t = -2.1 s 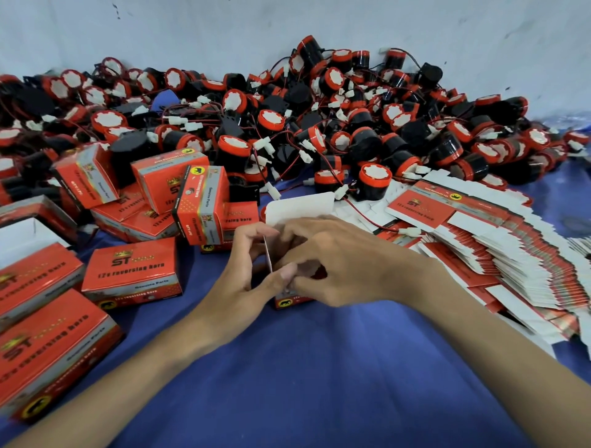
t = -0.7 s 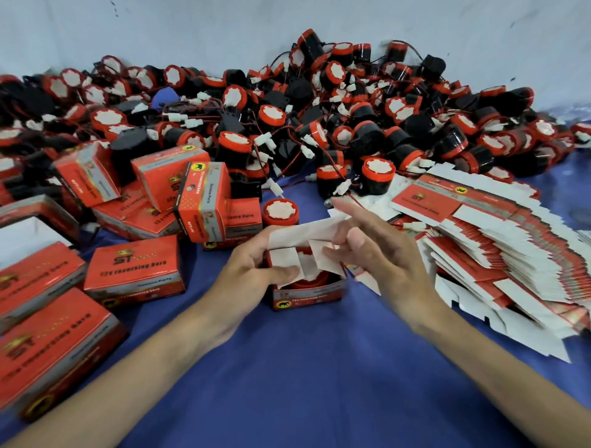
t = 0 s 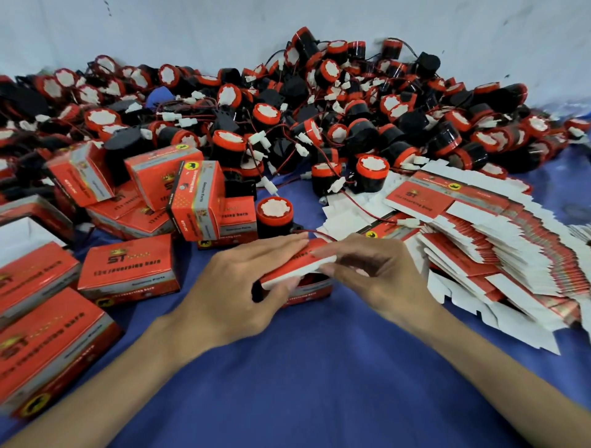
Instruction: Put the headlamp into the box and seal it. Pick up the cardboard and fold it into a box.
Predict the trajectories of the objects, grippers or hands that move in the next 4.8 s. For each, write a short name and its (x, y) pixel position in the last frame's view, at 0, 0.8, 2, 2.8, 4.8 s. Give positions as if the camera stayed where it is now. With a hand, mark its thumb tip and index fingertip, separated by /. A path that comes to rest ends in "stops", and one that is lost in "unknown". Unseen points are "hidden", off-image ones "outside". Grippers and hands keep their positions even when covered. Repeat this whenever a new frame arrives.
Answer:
red cardboard box: (299, 273) (306, 278) (164, 266) stops
red cardboard box: (441, 196) (441, 196) (450, 196) (438, 192) (303, 249)
left hand: (297, 274)/(304, 233) (299, 289)/(309, 246) (221, 281)/(230, 261) (289, 281)/(281, 280) (247, 236)/(291, 232)
right hand: (319, 264)/(311, 245) (320, 272)/(314, 250) (412, 221)/(409, 217) (424, 218)/(425, 194) (295, 328)/(316, 199)

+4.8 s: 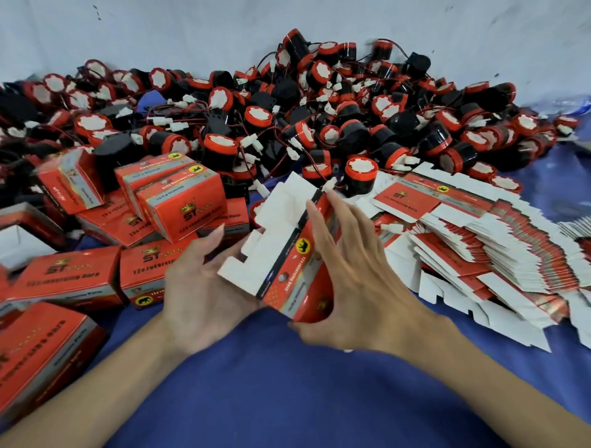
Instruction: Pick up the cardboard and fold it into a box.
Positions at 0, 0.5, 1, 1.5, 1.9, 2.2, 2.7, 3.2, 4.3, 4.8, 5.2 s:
red cardboard box: (291, 254) (283, 276) (282, 279) (302, 245) (284, 294) (295, 308) (289, 313) (295, 319) (294, 323) (285, 275) (288, 274)
left hand: (236, 241)/(283, 236) (280, 290)/(285, 243) (266, 282)/(279, 270) (295, 252)/(251, 224) (278, 270)/(253, 217) (274, 256)/(243, 240) (262, 264)/(253, 223) (262, 273)/(263, 245) (277, 265)/(299, 277) (265, 220)/(280, 239) (288, 230)/(283, 245)
right hand: (288, 331)/(306, 202) (291, 346)/(294, 216) (290, 331)/(294, 212) (280, 297)/(331, 192) (321, 247)/(309, 202) (331, 244)/(326, 244) (324, 262)/(331, 235) (326, 266)/(320, 235) (323, 263)/(307, 251) (297, 235)/(295, 195) (303, 230)/(294, 227)

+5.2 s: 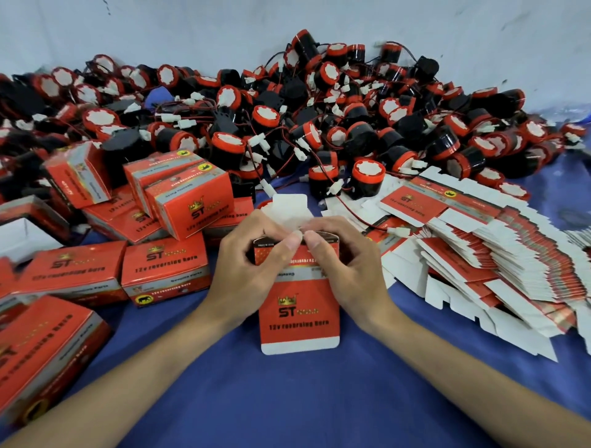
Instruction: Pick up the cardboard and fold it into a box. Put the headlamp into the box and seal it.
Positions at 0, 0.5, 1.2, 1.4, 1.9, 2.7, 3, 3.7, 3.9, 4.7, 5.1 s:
red cardboard box: (297, 275) (299, 281) (297, 283) (300, 292) (325, 250) (251, 193) (267, 208) (303, 247) (297, 232) (302, 234) (301, 233)
red and black headlamp with wire: (275, 216) (275, 216) (275, 216) (275, 216) (291, 208) (306, 200) (366, 166) (300, 211) (296, 234) (290, 241) (291, 242)
left hand: (296, 231)/(291, 246) (294, 231)/(269, 208) (296, 233)/(297, 242) (297, 241)/(298, 245) (340, 316)/(299, 192) (269, 232)/(235, 193) (270, 246)/(251, 200) (303, 270)/(290, 219) (305, 267)/(291, 219) (299, 237)/(286, 223) (298, 240)/(289, 218)
right hand: (311, 232)/(301, 228) (308, 230)/(309, 210) (307, 230)/(306, 232) (307, 241)/(299, 227) (337, 214)/(320, 223) (281, 229)/(297, 187) (355, 170)/(356, 155) (292, 239)/(279, 174) (286, 256)/(273, 198) (332, 259)/(314, 185) (335, 199)/(332, 200)

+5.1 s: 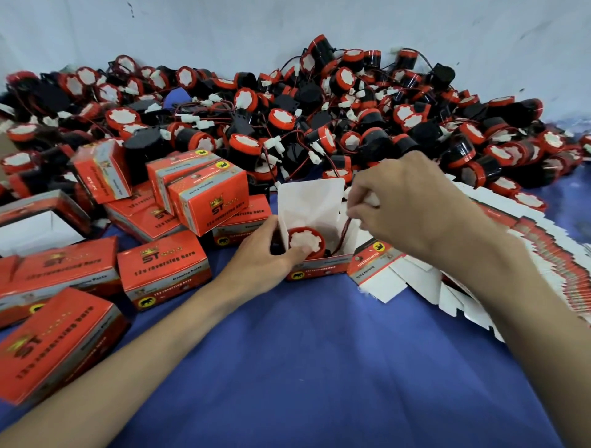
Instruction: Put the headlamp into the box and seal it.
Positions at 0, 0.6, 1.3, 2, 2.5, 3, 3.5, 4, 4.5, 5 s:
red cardboard box: (315, 236) (304, 230) (308, 230) (311, 230) (314, 233) (309, 242) (313, 251) (310, 251) stops
left hand: (311, 243)/(303, 221) (309, 256)/(306, 220) (324, 271)/(308, 234) (322, 273)/(305, 238) (309, 260)/(304, 223) (308, 239)/(307, 210) (297, 242)/(321, 221) (316, 258)/(314, 223) (299, 249)/(310, 223) (306, 254)/(308, 221)
right hand: (351, 203)/(348, 204) (298, 238)/(289, 237) (306, 231)/(306, 238) (303, 252)/(310, 268) (339, 191)/(340, 197) (330, 222)/(339, 203) (320, 240)/(325, 224) (320, 249)/(319, 224) (324, 244)/(322, 226) (325, 238)/(321, 228)

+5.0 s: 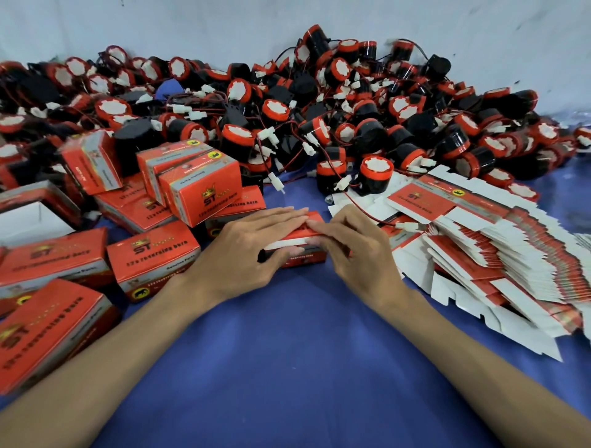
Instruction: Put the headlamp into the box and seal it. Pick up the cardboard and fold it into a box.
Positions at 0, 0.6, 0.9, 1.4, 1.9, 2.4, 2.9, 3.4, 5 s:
red cardboard box: (298, 241) (296, 241) (300, 238) (205, 232) (160, 232) (185, 237) stops
red cardboard box: (444, 200) (444, 200) (444, 200) (447, 200) (423, 177) (322, 219) (292, 220) (307, 222) (338, 244)
left hand: (299, 244)/(302, 211) (292, 247)/(305, 217) (312, 255)/(307, 223) (253, 255)/(282, 209) (213, 236)/(220, 227) (320, 242)/(308, 199) (276, 200)/(302, 196) (280, 222)/(297, 214) (324, 251)/(313, 263)
right hand: (318, 228)/(314, 218) (315, 232)/(313, 229) (332, 214)/(338, 224) (405, 208)/(423, 220) (442, 171)/(433, 166) (332, 140)/(323, 146) (270, 253)/(310, 181) (289, 272)/(321, 181) (367, 214)/(356, 178)

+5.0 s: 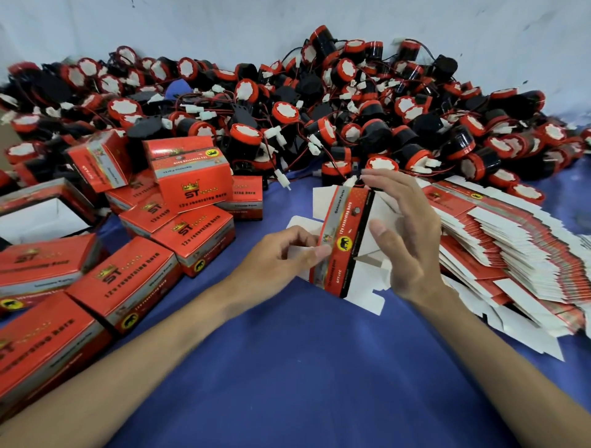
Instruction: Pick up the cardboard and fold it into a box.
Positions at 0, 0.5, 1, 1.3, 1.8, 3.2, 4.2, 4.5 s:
red cardboard box: (344, 242) (282, 225) (282, 244) (310, 228) (311, 243) (309, 256) (320, 218) (305, 211)
left hand: (329, 249)/(318, 260) (255, 285)/(282, 266) (316, 230)/(310, 248) (262, 198)/(288, 188) (287, 223)/(285, 209) (298, 240)/(300, 232) (322, 229)/(299, 207) (278, 205)/(314, 213)
right hand: (372, 213)/(361, 178) (307, 294)/(336, 172) (285, 267)/(314, 196) (310, 234)/(345, 172) (330, 235)/(345, 212) (311, 245)/(310, 219) (334, 229)/(340, 185) (355, 216)/(345, 169)

